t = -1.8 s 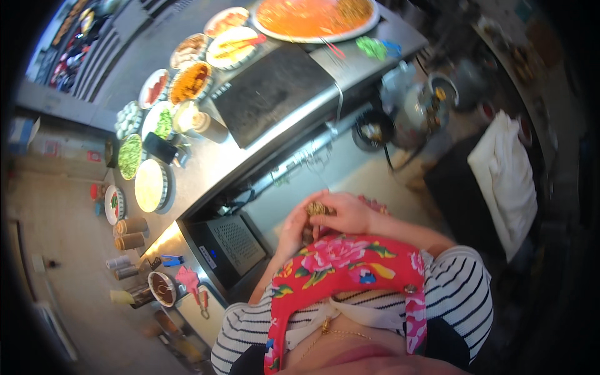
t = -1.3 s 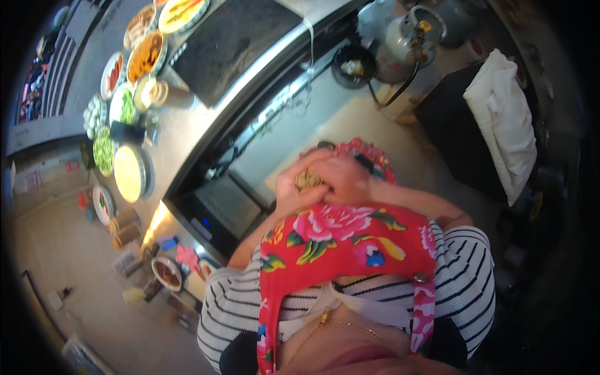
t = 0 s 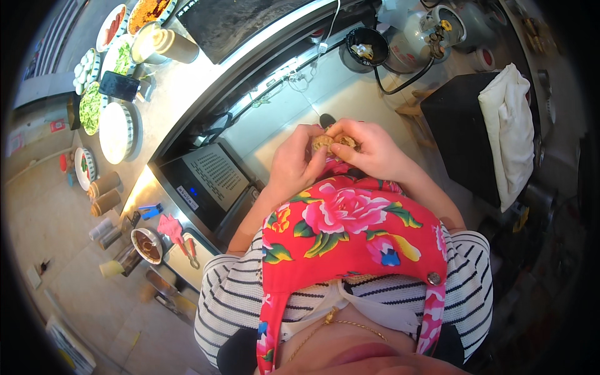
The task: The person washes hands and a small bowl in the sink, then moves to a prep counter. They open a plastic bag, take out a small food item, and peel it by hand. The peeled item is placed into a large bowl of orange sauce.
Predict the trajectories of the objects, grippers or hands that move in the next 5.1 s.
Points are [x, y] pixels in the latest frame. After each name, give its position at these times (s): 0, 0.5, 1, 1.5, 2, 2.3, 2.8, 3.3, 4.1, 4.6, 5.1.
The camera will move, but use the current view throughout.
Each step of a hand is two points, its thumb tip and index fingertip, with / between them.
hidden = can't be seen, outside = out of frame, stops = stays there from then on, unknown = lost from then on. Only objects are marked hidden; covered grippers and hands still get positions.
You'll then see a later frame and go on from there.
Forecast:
walnut: [330, 143] [366, 105] [451, 35] [451, 2] outside outside outside outside outside outside outside
left hand: [327, 152]/[317, 132] [362, 120]/[359, 93] [452, 46]/[453, 27] [453, 8]/outside outside outside outside outside outside outside outside
right hand: [332, 148]/[330, 140] [368, 106]/[365, 105] [455, 36]/[447, 32] outside outside outside outside outside outside outside outside

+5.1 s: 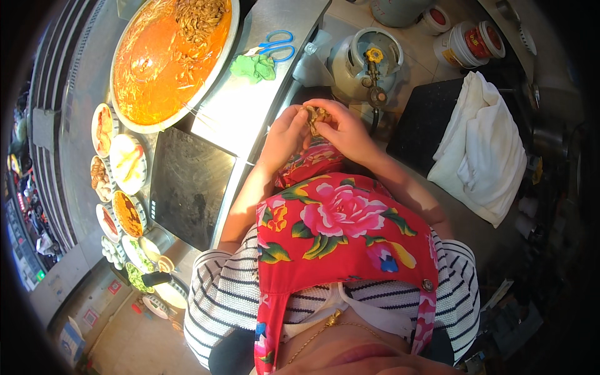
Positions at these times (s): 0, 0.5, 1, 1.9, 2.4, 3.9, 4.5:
walnut: [317, 117] [319, 112] [319, 114] [319, 116] [319, 114] [316, 108] [325, 108]
left hand: [302, 111]/[311, 115] [313, 111]/[315, 113] [309, 113]/[314, 113] [307, 112]/[313, 117] [305, 109]/[316, 113] [303, 105]/[307, 106] [285, 371]/[296, 371]
right hand: [319, 122]/[310, 105] [319, 115]/[319, 104] [320, 115]/[319, 106] [314, 124]/[314, 111] [318, 118]/[317, 108] [324, 108]/[314, 103] [321, 108]/[316, 99]

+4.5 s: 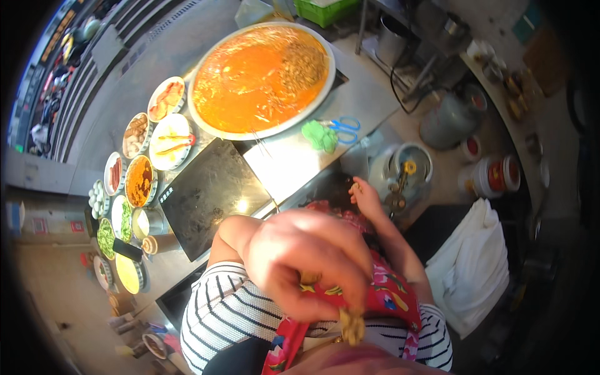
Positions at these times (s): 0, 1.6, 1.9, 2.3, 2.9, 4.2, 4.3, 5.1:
walnut: [355, 186] [355, 190] [358, 189] [360, 188] [371, 175] [372, 208] [367, 214] [347, 267]
left hand: [327, 315]/[345, 307] [349, 194]/[348, 188] [353, 195]/[354, 186] [356, 193]/[357, 187] [339, 184]/[339, 176] [348, 214]/[340, 209] [350, 219]/[344, 214] [344, 270]/[338, 265]
right hand: [353, 185]/[352, 176] [357, 187]/[350, 181] [360, 186]/[352, 178] [364, 181]/[354, 176] [372, 177]/[368, 169] [367, 209]/[367, 208] [368, 209]/[366, 209] [348, 269]/[343, 266]

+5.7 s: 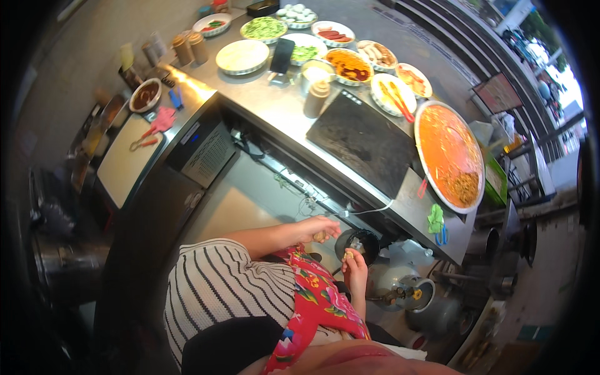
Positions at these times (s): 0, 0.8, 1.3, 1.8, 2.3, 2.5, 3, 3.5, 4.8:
walnut: [348, 256] [304, 240] [250, 216] hidden hidden hidden hidden hidden [258, 226]
red-handled nutcracker: [144, 142] [144, 142] [144, 142] [138, 137] [141, 156] [192, 208] [267, 211] [258, 203] [251, 213]
small wooden stool: hidden [201, 295] [201, 295] [201, 295] [201, 295] [201, 295] [191, 284] [203, 295] hidden
left hand: [337, 224]/[337, 233] [257, 226]/[258, 227] [237, 257]/[238, 257] [203, 248]/[204, 249] [209, 262]/[210, 264] [211, 265]/[212, 265] [207, 262]/[202, 263] [220, 275]/[218, 277] [207, 210]/[207, 213]
right hand: [347, 255]/[347, 249] [302, 231]/[299, 236] [245, 209]/[240, 212] [144, 139]/[146, 134] [149, 167]/[148, 164] [197, 214]/[197, 212] [267, 218]/[269, 217] [260, 208]/[260, 206] [252, 227]/[253, 225]

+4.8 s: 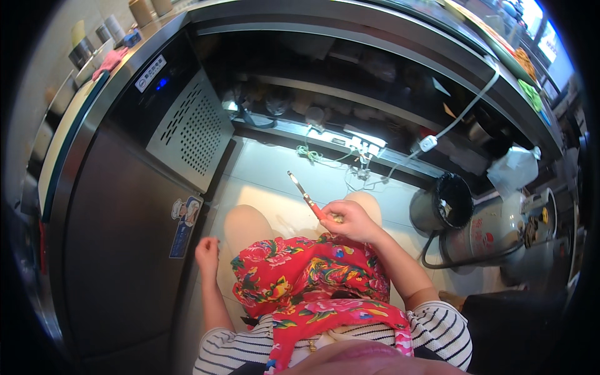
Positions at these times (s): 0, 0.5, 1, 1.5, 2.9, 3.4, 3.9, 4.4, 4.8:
walnut: [337, 218] [342, 195] [346, 176] [349, 160] [343, 167] [350, 157] [350, 155] [345, 143] [348, 142]
red-handled nutcracker: [308, 200] [314, 207] [315, 153] [272, 75] hidden hidden hidden hidden hidden
left hand: [218, 240]/[219, 244] [314, 215]/[320, 207] [323, 150]/[325, 148] [279, 61]/[283, 65] [343, 169]/[346, 161] [349, 145]/[346, 144] [348, 142]/[345, 144] [343, 138]/[343, 138] [345, 137]/[343, 139]
right hand: [325, 225]/[324, 222] [338, 225]/[330, 225] [335, 161]/[329, 167] [342, 158]/[335, 157] [340, 156]/[335, 157] [354, 142]/[347, 147] [352, 141]/[346, 143] [350, 137]/[345, 140] [352, 135]/[346, 139]

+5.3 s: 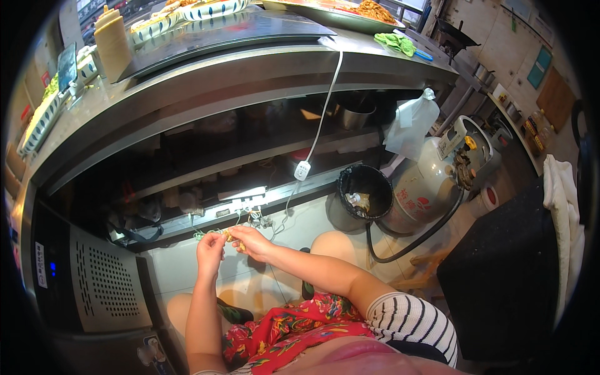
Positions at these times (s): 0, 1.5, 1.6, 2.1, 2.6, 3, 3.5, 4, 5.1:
walnut: [232, 238] [233, 241] [232, 242] [234, 244] [233, 243] [231, 243] [231, 242] [230, 244] outside
left hand: [223, 235]/[223, 239] [223, 234]/[224, 238] [223, 234]/[224, 238] [224, 236]/[224, 239] [224, 236]/[224, 239] [225, 237]/[225, 239] [226, 237]/[225, 239] [226, 238]/[225, 240] outside
right hand: [230, 228]/[228, 233] [229, 230]/[226, 234] [229, 230]/[226, 234] [228, 233]/[225, 234] [228, 234]/[225, 234] [228, 234]/[225, 235] [229, 234]/[225, 235] [228, 235]/[224, 236] outside

